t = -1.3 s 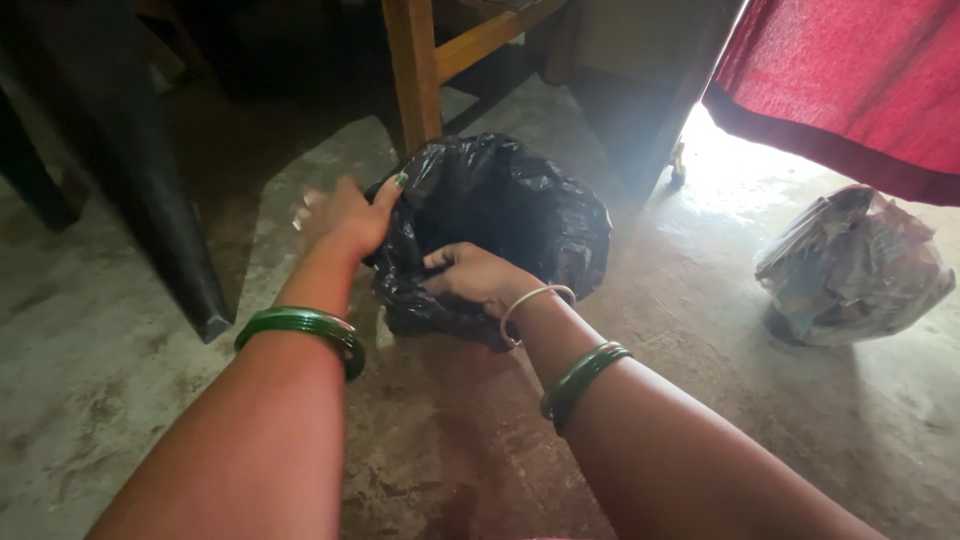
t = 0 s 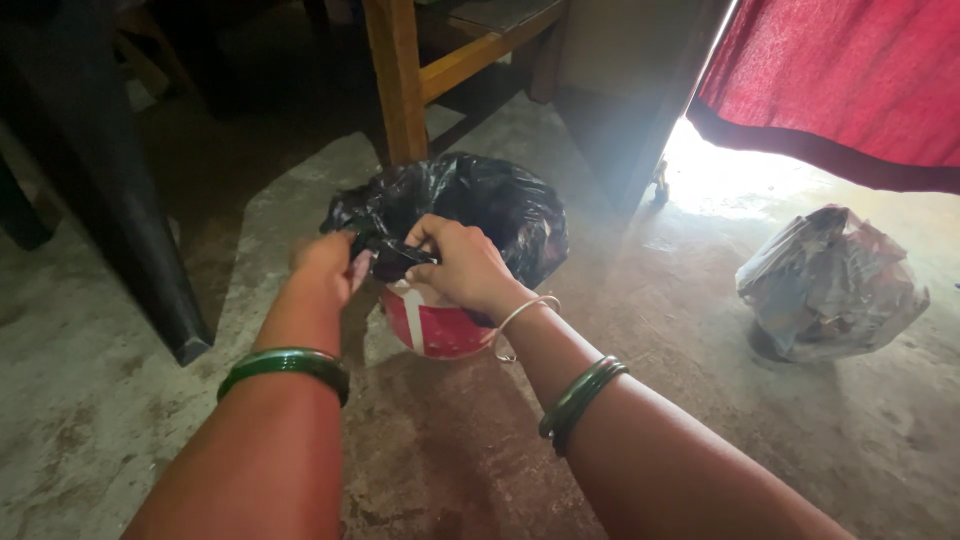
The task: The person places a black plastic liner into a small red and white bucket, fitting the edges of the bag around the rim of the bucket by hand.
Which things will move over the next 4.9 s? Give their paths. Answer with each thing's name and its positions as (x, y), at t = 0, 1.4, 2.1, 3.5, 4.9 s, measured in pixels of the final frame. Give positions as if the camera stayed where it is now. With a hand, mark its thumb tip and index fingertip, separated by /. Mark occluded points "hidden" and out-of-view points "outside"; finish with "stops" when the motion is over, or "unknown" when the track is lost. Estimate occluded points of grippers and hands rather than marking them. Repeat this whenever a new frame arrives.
black plastic liner bag: (458, 222) (448, 228) (453, 225) (443, 236) (420, 242)
small red and white bucket: (439, 318) (439, 318) (439, 318) (456, 329) (419, 329)
left hand: (354, 233)/(355, 236) (342, 256)/(304, 247) (396, 233)/(385, 257) (355, 258)/(359, 266) (350, 225)/(326, 240)
right hand: (413, 279)/(416, 250) (411, 286)/(425, 281) (472, 274)/(478, 265) (517, 250)/(560, 214) (482, 242)/(521, 257)

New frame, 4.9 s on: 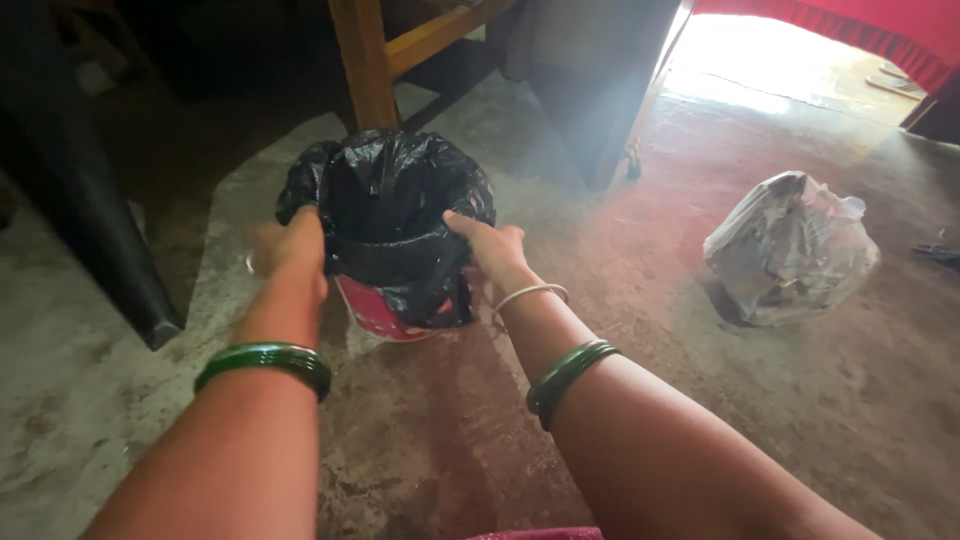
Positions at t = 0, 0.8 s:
left hand: (318, 204)/(295, 221) (310, 258)/(294, 265)
right hand: (450, 217)/(491, 233) (491, 232)/(533, 210)

